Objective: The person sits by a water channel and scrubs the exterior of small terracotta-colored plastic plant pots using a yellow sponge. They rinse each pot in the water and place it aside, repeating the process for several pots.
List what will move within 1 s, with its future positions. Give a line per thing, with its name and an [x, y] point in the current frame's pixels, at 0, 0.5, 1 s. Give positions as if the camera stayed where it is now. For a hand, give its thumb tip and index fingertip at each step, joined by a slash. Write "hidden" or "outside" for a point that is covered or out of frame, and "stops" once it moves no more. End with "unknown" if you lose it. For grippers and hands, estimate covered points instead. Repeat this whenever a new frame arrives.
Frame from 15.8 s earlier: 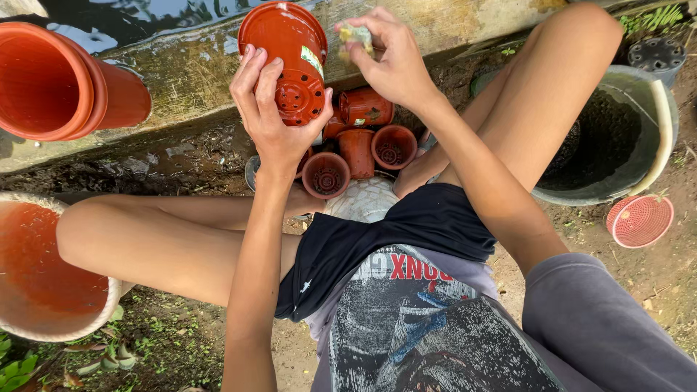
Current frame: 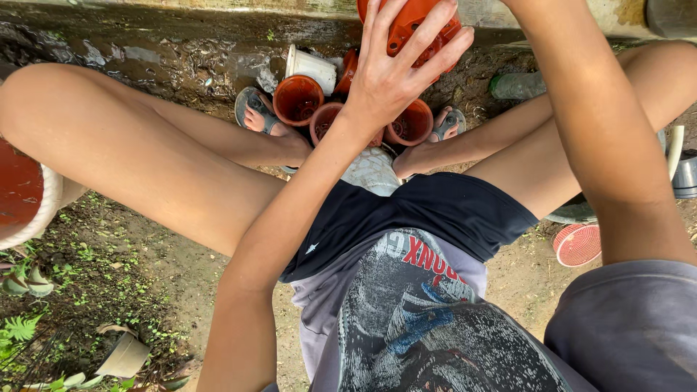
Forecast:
terracotta-colored plastic pot: [412, 27] [410, 23] [397, 7]
left hand: [422, 50]/[462, 35] [426, 48]/[461, 36] [412, 61]/[451, 42]

